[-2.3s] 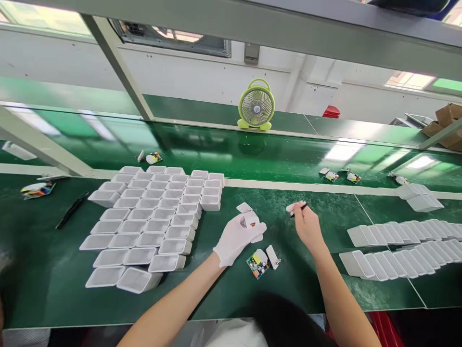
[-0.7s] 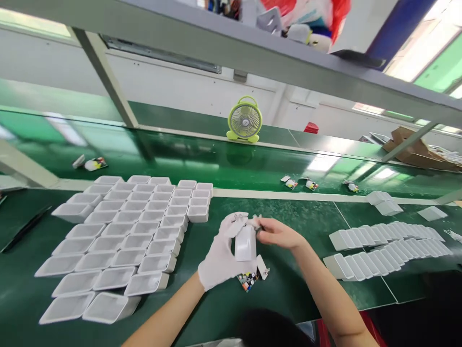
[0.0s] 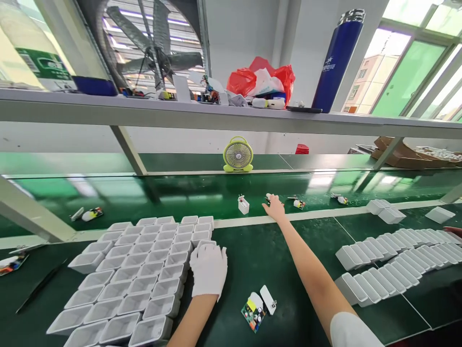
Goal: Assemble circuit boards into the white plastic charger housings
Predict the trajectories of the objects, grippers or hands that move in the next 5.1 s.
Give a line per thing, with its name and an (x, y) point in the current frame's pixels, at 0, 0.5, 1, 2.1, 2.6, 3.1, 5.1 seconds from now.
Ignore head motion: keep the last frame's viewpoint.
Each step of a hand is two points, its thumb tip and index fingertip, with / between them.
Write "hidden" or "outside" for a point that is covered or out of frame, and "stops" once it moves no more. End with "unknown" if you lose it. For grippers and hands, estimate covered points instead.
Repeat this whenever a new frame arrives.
black tweezers: hidden hidden hidden hidden hidden (305, 277) (289, 293)
white charger housing: (206, 245) (235, 252) (236, 253) (238, 256) (246, 261) (251, 281) (247, 281)
circuit board with plug cap: (269, 200) (264, 212) (260, 242) stops
circuit board with plug cap: (298, 203) (298, 203) (282, 202) (269, 230) (268, 233) (267, 269) (256, 280)
left hand: (224, 248)/(221, 253) (240, 258)/(231, 243) (240, 259)/(229, 244) (244, 262)/(235, 250) (253, 270)/(244, 247) (265, 306)/(257, 262) unknown
right hand: (261, 206)/(264, 202) (263, 217)/(266, 212) (275, 210)/(278, 205) (268, 230)/(272, 226) (264, 224)/(268, 220) (288, 299)/(277, 267) (263, 313)/(272, 291)

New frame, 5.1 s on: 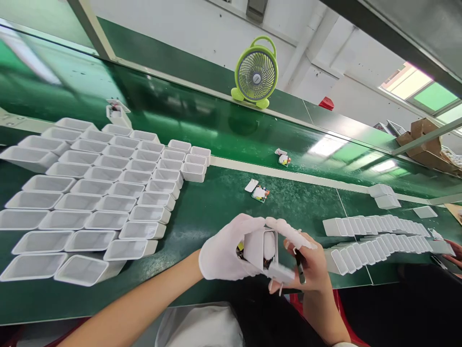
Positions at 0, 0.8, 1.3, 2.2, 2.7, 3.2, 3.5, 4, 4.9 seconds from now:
black tweezers: (299, 265) (310, 220) (305, 250) (330, 227) (290, 233) (275, 205) (202, 186) (227, 196) (263, 210)
white charger housing: (260, 250) (253, 221) (249, 219) (238, 225) (273, 252) (259, 204) (197, 190) (190, 173) (171, 131)
circuit board with plug cap: (260, 194) (260, 194) (260, 194) (260, 194) (260, 194) (260, 194) (260, 194) (260, 194) (262, 210)
right hand: (264, 274)/(277, 255) (326, 207)/(303, 210) (271, 233)/(268, 231) (313, 216)/(300, 214) (261, 257)/(267, 239) (249, 207)/(261, 206) (205, 194)/(209, 186) unknown

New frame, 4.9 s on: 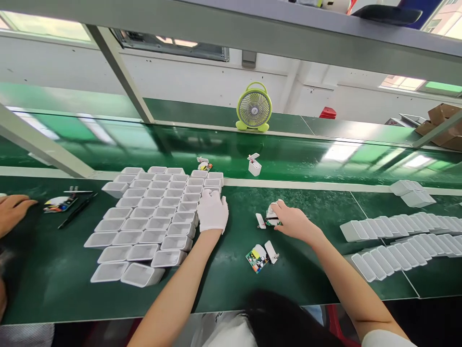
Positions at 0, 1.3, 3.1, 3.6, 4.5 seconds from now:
black tweezers: (273, 219) (325, 258) (308, 258) (305, 258) (294, 232)
white charger housing: (211, 193) (264, 244) (269, 252) (270, 251) (260, 240)
circuit board with plug cap: (272, 219) (281, 240) (273, 250) (269, 244) hidden
left hand: (222, 197)/(218, 197) (271, 257)/(272, 226) (277, 264)/(278, 227) (274, 262)/(277, 249) (271, 244)/(270, 228)
right hand: (277, 226)/(271, 211) (286, 266)/(287, 231) (274, 261)/(291, 254) (270, 265)/(286, 255) (278, 234)/(279, 229)

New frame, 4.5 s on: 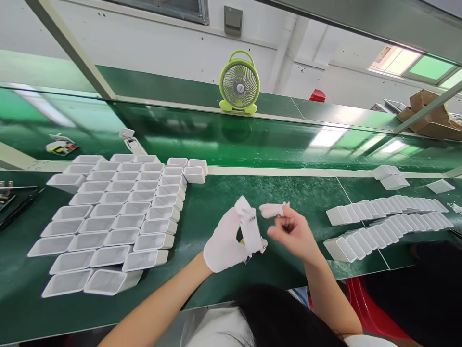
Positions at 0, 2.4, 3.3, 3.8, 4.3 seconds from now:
black tweezers: (284, 224) hidden (366, 243) (301, 201) (193, 192)
white charger housing: (250, 229) (262, 157) (238, 153) stops
row of white charger housings: (345, 247) (345, 247) (349, 249) (288, 212) (193, 209)
left hand: (261, 236)/(259, 219) (239, 210)/(238, 201) (252, 223)/(253, 212) unknown
right hand: (268, 226)/(269, 220) (258, 162)/(262, 159) (348, 248)/(360, 244) (281, 222)/(290, 194) (191, 219)/(187, 186)

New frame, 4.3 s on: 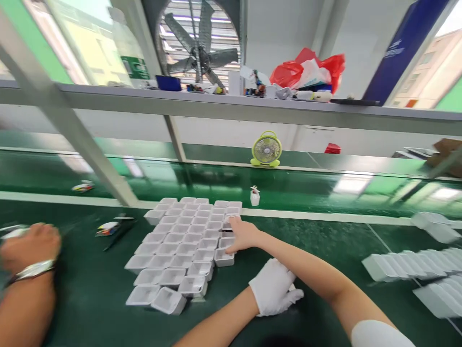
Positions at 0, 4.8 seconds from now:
left hand: (299, 290)/(301, 274) (3, 208)/(7, 202)
right hand: (223, 256)/(222, 225) (117, 198)/(124, 190)

